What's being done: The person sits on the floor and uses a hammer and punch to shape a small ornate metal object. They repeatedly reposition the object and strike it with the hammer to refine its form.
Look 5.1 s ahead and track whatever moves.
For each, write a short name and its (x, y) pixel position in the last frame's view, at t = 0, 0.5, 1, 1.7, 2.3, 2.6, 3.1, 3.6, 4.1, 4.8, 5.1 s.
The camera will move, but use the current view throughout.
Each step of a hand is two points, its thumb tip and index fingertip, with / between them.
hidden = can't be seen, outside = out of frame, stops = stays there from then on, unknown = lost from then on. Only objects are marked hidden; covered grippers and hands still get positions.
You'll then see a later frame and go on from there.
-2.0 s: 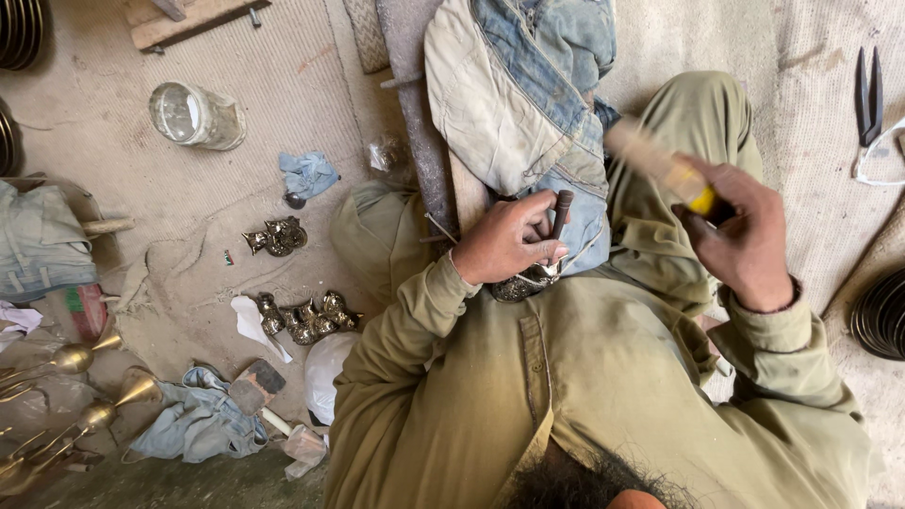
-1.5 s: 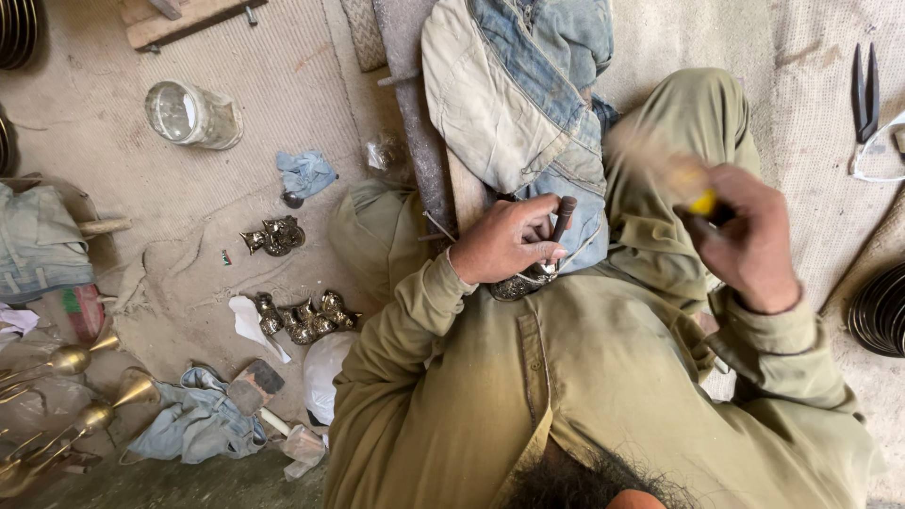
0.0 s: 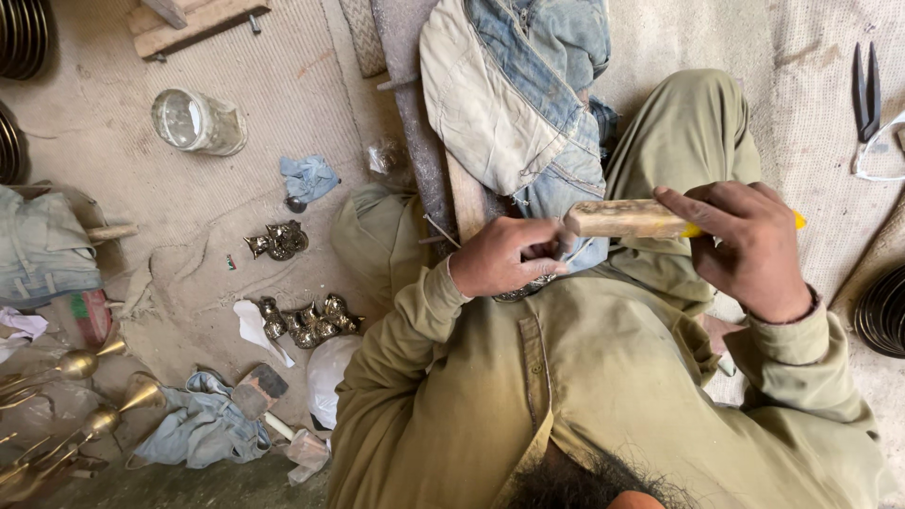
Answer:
wooden mallet with yellow handle: (665, 219) (658, 153) (635, 139) (636, 168) (644, 151) (649, 151) (649, 176) (660, 187) (677, 166) (689, 181) (681, 200)
dark metal punch: (561, 246) (539, 214) (537, 215) (537, 219) (536, 217) (537, 220) (545, 224) (550, 224) (551, 224) (561, 230) (564, 237)
left hand: (566, 262)/(565, 235) (554, 232)/(542, 196) (552, 233)/(546, 193) (555, 240)/(547, 201) (555, 239)/(546, 210) (558, 245)/(549, 213) (562, 248)/(554, 219) (564, 250)/(557, 222) (565, 251)/(558, 224) (569, 258)/(568, 225) (571, 264)/(568, 235)
right hand: (706, 238)/(664, 195) (685, 180)/(665, 118) (670, 152)/(635, 112) (674, 177)/(618, 148) (687, 174)/(647, 123) (680, 164)/(648, 150) (688, 183)/(636, 152) (701, 206)/(660, 165) (709, 195)/(693, 143) (699, 199)/(703, 143) (714, 227)/(680, 176)

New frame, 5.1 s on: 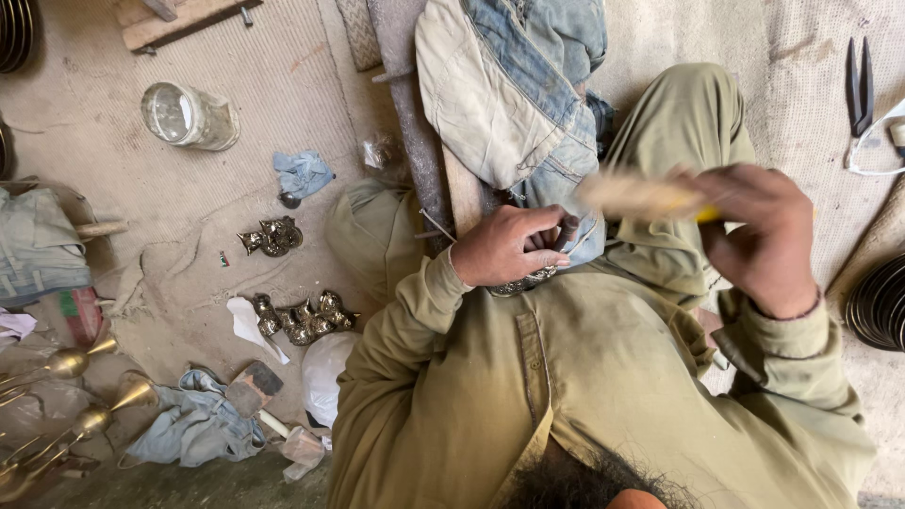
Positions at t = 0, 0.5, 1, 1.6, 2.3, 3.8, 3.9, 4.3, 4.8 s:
wooden mallet with yellow handle: (679, 199) (735, 202) (745, 247) (754, 294) (740, 281) (740, 270) (698, 262) (704, 264) (677, 283)
dark metal punch: (563, 236) (563, 233) (588, 246) (598, 276) (594, 261) (581, 259) (580, 261) (581, 257) (566, 270)
left hand: (569, 263)/(567, 234) (563, 260)/(576, 213) (576, 268)/(615, 229) (575, 283)/(615, 276) (577, 282)/(626, 248) (565, 280)/(599, 256) (565, 278)/(601, 254) (567, 277)/(602, 252) (555, 283)/(582, 269)
right hand: (710, 227)/(678, 175) (684, 231)/(697, 193) (692, 254)/(718, 240) (709, 251)/(728, 266) (704, 256)/(772, 256) (679, 254)/(724, 249) (705, 258)/(692, 240) (695, 257)/(688, 242) (674, 277)/(683, 276)

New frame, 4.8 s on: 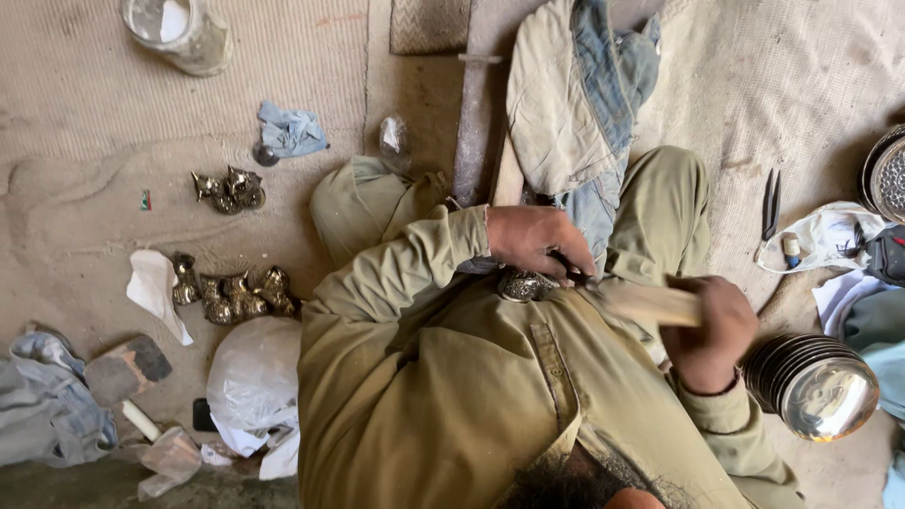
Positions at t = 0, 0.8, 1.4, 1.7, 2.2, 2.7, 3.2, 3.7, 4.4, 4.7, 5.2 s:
wooden mallet with yellow handle: (672, 307) (578, 241) (663, 204) (615, 195) (628, 214) (652, 201) (735, 173) (688, 197) (679, 204) (694, 164) (683, 142)
dark metal punch: (580, 280) (518, 262) (548, 189) (533, 196) (550, 211) (561, 190) (567, 196) (573, 197) (562, 194) (545, 184) (530, 187)
ornate brass cat figurine: (526, 284) (547, 285) (565, 250) stops
left hand: (567, 290)/(594, 281) (519, 278)/(525, 256) (559, 213)/(560, 187) (536, 214)/(535, 180) (549, 226)/(556, 203) (573, 220)/(572, 191) (575, 225)/(568, 185) (574, 226)/(579, 201) (559, 221)/(570, 195) (551, 211)/(553, 185) (542, 213)/(535, 194)
right hand: (668, 302)/(680, 301) (544, 253)/(581, 239) (623, 236)/(646, 194) (584, 229)/(592, 209) (573, 241)/(591, 201) (602, 227)/(625, 188) (689, 221)/(712, 159) (667, 235)/(661, 186) (666, 234)/(666, 193) (659, 208)/(669, 152) (666, 182)/(650, 124)

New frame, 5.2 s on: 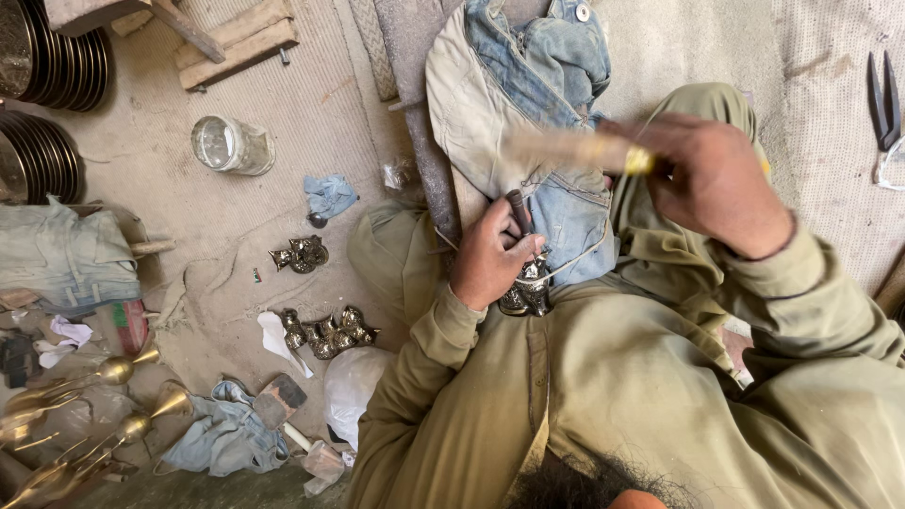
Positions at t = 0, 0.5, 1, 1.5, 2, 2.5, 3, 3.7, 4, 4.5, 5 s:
wooden mallet with yellow handle: (611, 153) (606, 185) (613, 170) (615, 179) (647, 147) (633, 172) (688, 145) (755, 269) stops
dark metal punch: (522, 216) (517, 229) (523, 221) (524, 225) (526, 222) (531, 224) (540, 226) (489, 284) (487, 285) (493, 313) (512, 337)
ornate brass cat figurine: (527, 290) (527, 290) (527, 290) (527, 290) (527, 290) (527, 290) (527, 290) (526, 297) (513, 311) (511, 329) (500, 294)
knotted white string: (552, 273) (552, 273) (552, 273) (552, 273) (552, 273) (552, 273) (552, 273) (552, 273) (552, 273) (499, 244) (490, 213)
left hand: (542, 238)/(530, 222) (541, 242)/(522, 233) (543, 243)/(528, 219) (542, 243)/(528, 213) (544, 241)/(527, 217) (546, 246)/(532, 223) (552, 244)/(544, 207) (542, 313)/(486, 270) (543, 311)/(498, 277) (545, 328)/(500, 306) (532, 301)/(495, 319)
right hand: (659, 173)/(602, 127) (646, 201)/(583, 160) (661, 194)/(610, 138) (640, 193)/(610, 156) (659, 172)/(648, 117) (656, 190)/(637, 150) (677, 174)/(701, 116) (667, 242)/(680, 216) (534, 310)/(536, 264) (537, 251)/(538, 236) (535, 279)/(527, 221)

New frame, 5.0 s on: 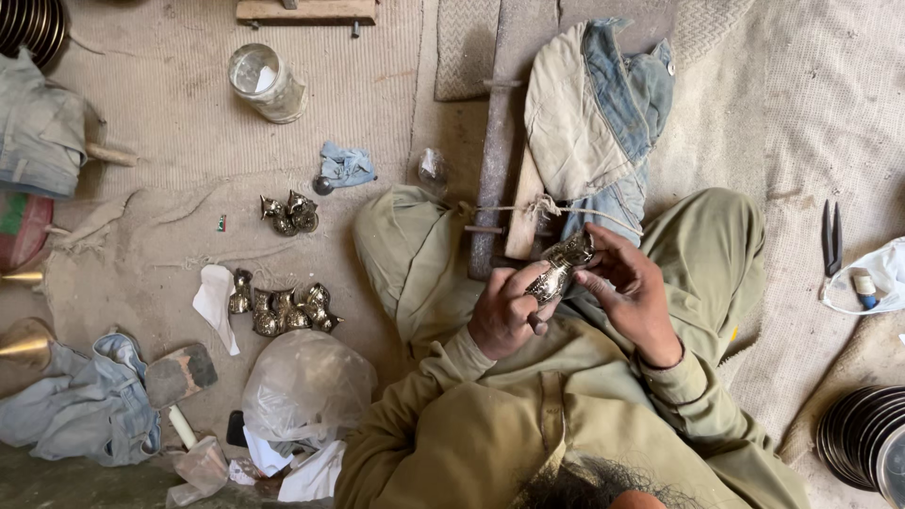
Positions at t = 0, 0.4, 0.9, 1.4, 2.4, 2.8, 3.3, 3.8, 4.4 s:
wooden mallet with yellow handle: (746, 322) (746, 322) (746, 322) (746, 322) (746, 322) (746, 322) (795, 257) (819, 237) (726, 172)
dark metal punch: (536, 322) (538, 310) (512, 253) (524, 241) (557, 250) (522, 194) (550, 139) (576, 151) (594, 153)
ornate brass cat figurine: (560, 267) (570, 249) (551, 239) (564, 252) (582, 181) (585, 193) stops
knotted white string: (546, 206) (546, 206) (546, 206) (546, 206) (551, 261) (566, 235) stops
left hand: (558, 298)/(534, 297) (560, 280)/(537, 283) (557, 246)/(517, 232) (578, 280)/(552, 234) (559, 271)/(553, 237) (525, 203)/(528, 184) (580, 154)/(568, 131) (594, 165)/(587, 137) (593, 170)/(601, 138)
right hand: (574, 275)/(587, 219) (585, 256)/(600, 197) (580, 275)/(590, 249) (588, 269)/(596, 232) (593, 235)/(565, 198) (647, 234)/(638, 211) (786, 264)/(792, 250) (791, 234)/(792, 246) (737, 185)/(734, 145)

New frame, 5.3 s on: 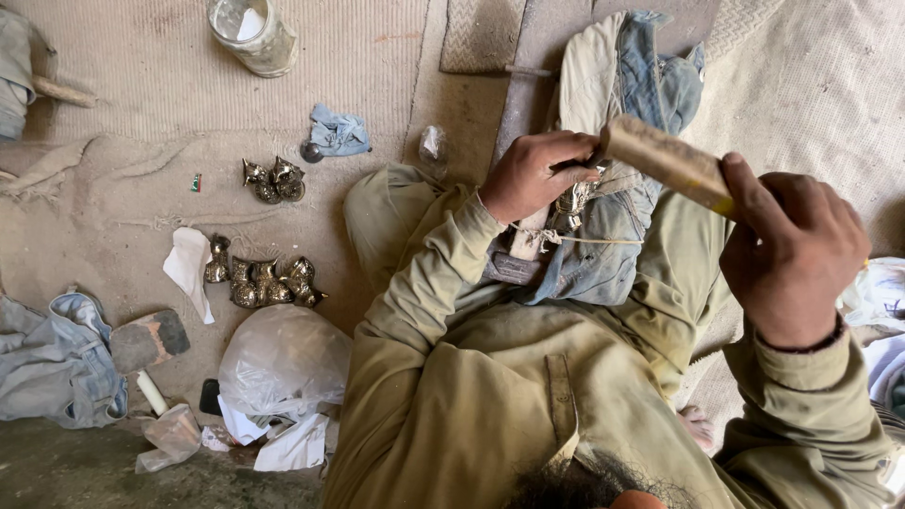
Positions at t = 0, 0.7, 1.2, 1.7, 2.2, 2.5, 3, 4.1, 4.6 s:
wooden mallet with yellow handle: (696, 175) (710, 163) (691, 175) (732, 167) (713, 180) (681, 173) (677, 177) (669, 169) (715, 160)
dark metal punch: (595, 153) (593, 155) (593, 158) (591, 160) (574, 160) (578, 164) (587, 160) (573, 165) (576, 165)
left hand: (597, 178)/(600, 147) (592, 185)/(601, 143) (593, 186)/(601, 146) (590, 189)/(599, 146) (581, 190)/(581, 147) (584, 191)/(592, 150) (587, 186)/(593, 150) (583, 188)/(582, 153) (579, 194)/(587, 157)
right hand: (751, 203)/(742, 161) (754, 197)/(739, 148) (729, 193)/(724, 154) (724, 197)/(734, 154) (706, 204)/(726, 156) (723, 199)/(729, 148) (731, 197)/(735, 152) (718, 179)/(701, 139) (727, 196)/(726, 154)

